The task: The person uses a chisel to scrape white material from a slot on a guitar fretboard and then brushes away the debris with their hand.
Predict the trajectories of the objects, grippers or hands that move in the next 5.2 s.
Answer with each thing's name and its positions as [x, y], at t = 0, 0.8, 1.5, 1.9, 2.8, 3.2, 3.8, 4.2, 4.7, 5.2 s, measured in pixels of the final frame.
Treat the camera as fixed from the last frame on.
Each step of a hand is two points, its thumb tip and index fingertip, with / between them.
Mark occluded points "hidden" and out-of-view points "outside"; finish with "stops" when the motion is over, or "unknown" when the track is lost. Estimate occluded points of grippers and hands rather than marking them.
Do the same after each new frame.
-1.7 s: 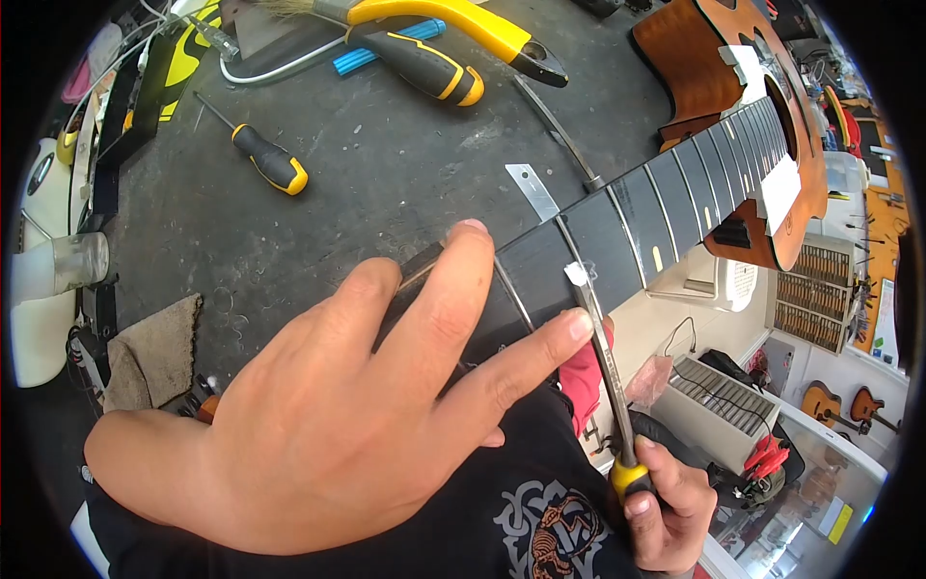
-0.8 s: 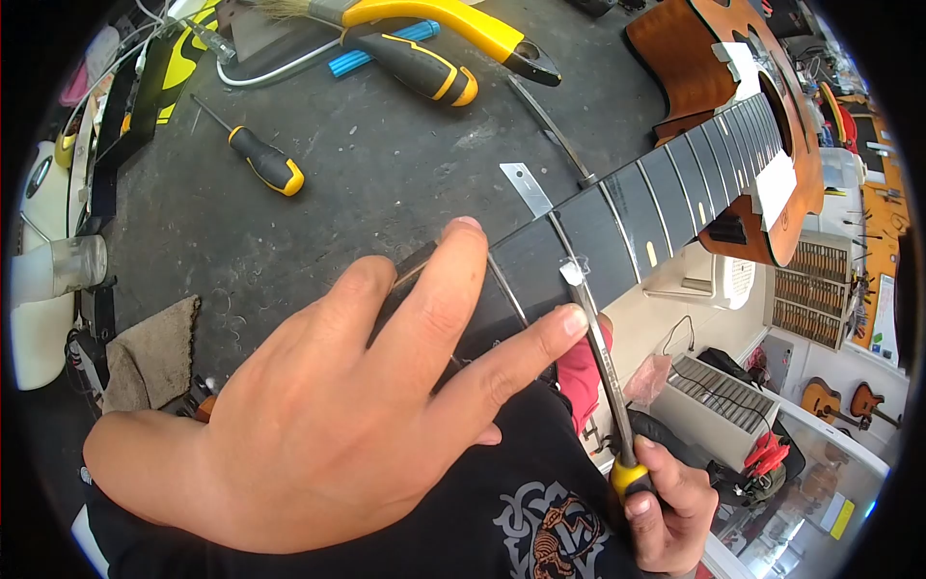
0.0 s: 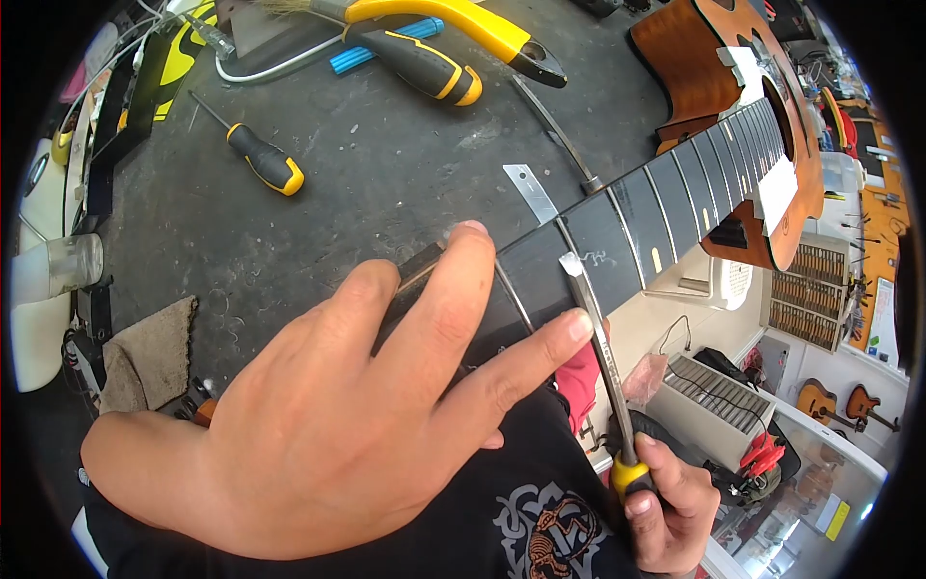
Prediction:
left hand: [432, 432]/[552, 328] [436, 430]/[550, 326] [451, 435]/[539, 311] [452, 434]/[543, 309] [468, 414]/[604, 325] [447, 437]/[543, 306] stops

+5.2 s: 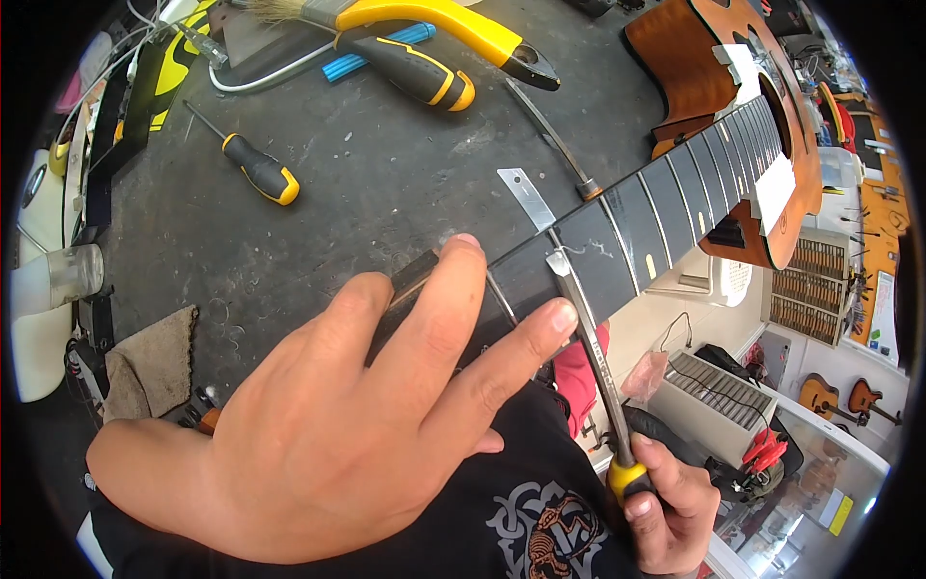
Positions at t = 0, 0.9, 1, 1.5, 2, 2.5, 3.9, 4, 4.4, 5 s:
chisel with yellow and black handle: [612, 402] [612, 404] [612, 402] [612, 401] [612, 396] [611, 396] [687, 391] [679, 392] [652, 391] [651, 403]
left hand: [450, 439]/[534, 318] [449, 440]/[540, 318] [447, 439]/[537, 318] [447, 439]/[542, 318] [444, 440]/[538, 321] [440, 439]/[541, 318] [526, 448]/[522, 156] [564, 410]/[539, 158] [551, 252]/[507, 186] [596, 206]/[595, 63]
right hand: [630, 501]/[628, 437] [632, 500]/[628, 436] [630, 498]/[626, 434] [629, 499]/[629, 434] [630, 499]/[629, 430] [631, 498]/[629, 429] [685, 412]/[697, 381] [677, 410]/[689, 381] [651, 406]/[658, 383] [648, 418]/[654, 396]

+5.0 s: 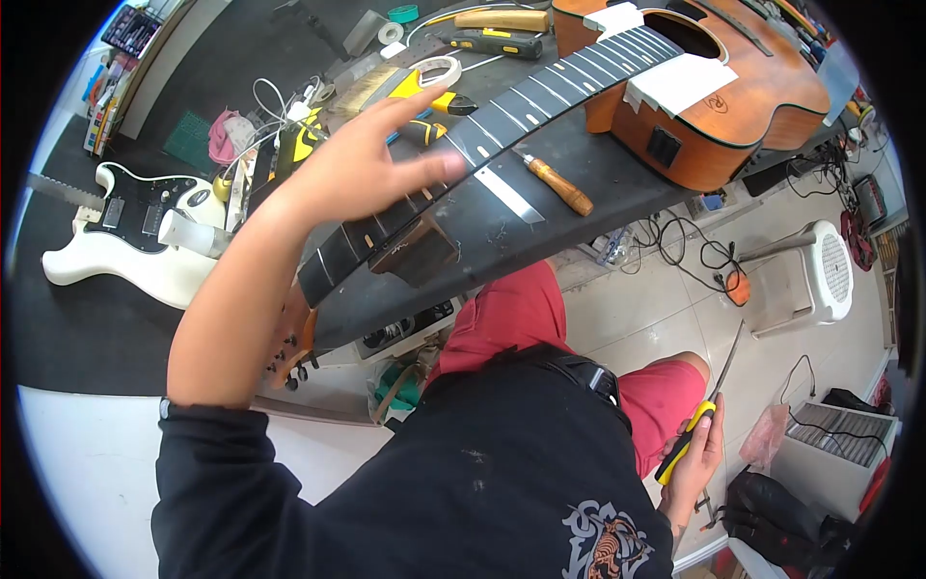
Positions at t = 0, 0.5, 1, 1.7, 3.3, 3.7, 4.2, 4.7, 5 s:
chisel with yellow and black handle: [712, 401] [688, 381] [547, 288] [543, 284] [543, 291] stops
left hand: [430, 136]/[422, 88] [426, 261]/[419, 187] [448, 265]/[439, 205] [453, 263]/[448, 208] [458, 267]/[445, 209] unknown
right hand: [707, 416]/[718, 394] [696, 435]/[702, 369] [584, 345]/[567, 291] [578, 333]/[562, 289] [581, 338]/[569, 301] stops

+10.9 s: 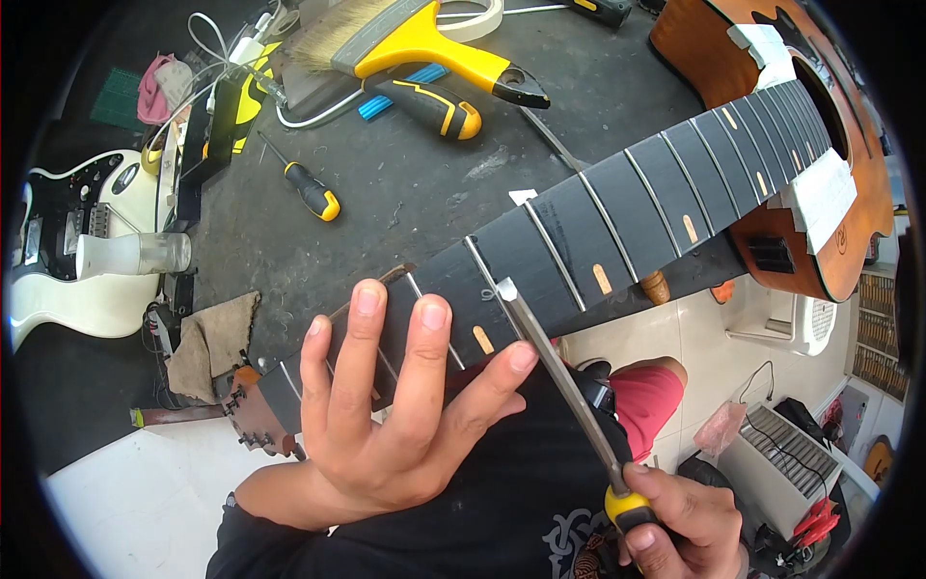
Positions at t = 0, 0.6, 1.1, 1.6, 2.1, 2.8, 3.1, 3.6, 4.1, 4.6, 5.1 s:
chisel with yellow and black handle: [595, 436] [595, 436] [596, 431] [593, 425] [592, 422] [590, 421] [588, 414] [584, 410] [587, 415] [589, 415] [731, 378]
right hand: [642, 527]/[631, 462] [638, 534]/[630, 465] [639, 531]/[630, 462] [639, 528]/[630, 458] [638, 523]/[628, 452] [639, 522]/[628, 447] [634, 522]/[626, 446] [636, 521]/[625, 443] [639, 532]/[628, 451] [640, 532]/[632, 448] [727, 498]/[720, 382]

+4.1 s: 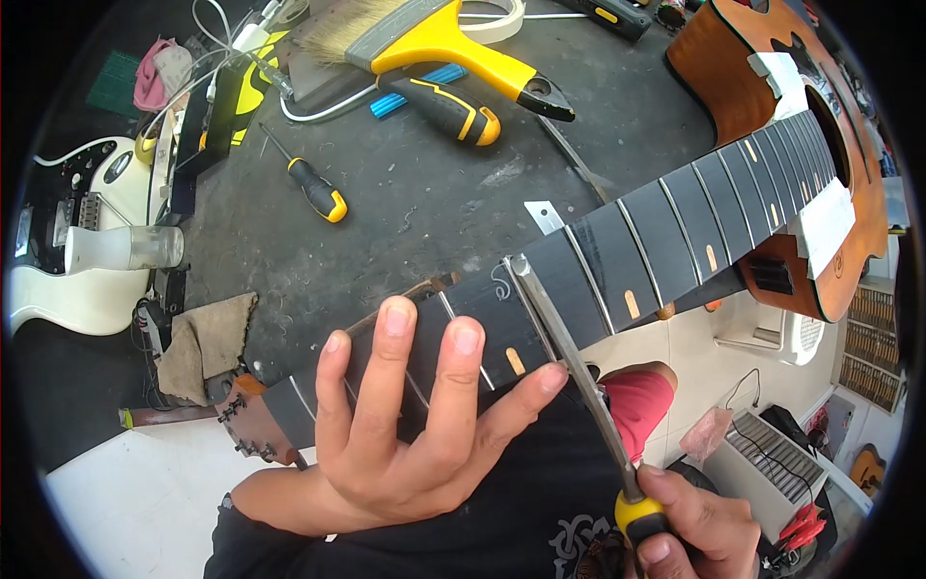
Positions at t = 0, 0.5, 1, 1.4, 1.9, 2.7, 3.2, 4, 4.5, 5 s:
chisel with yellow and black handle: [608, 430] [609, 430] [738, 396] [740, 404] [740, 396] [658, 457] [633, 460] [624, 470] [622, 464] [623, 456]
right hand: [654, 537]/[646, 464] [656, 538]/[650, 461] [733, 504]/[726, 398] [743, 463]/[748, 395] [725, 479]/[738, 398] [671, 547]/[684, 471] [672, 539]/[661, 480] [660, 547]/[651, 492] [659, 543]/[651, 488] [660, 539]/[651, 482]

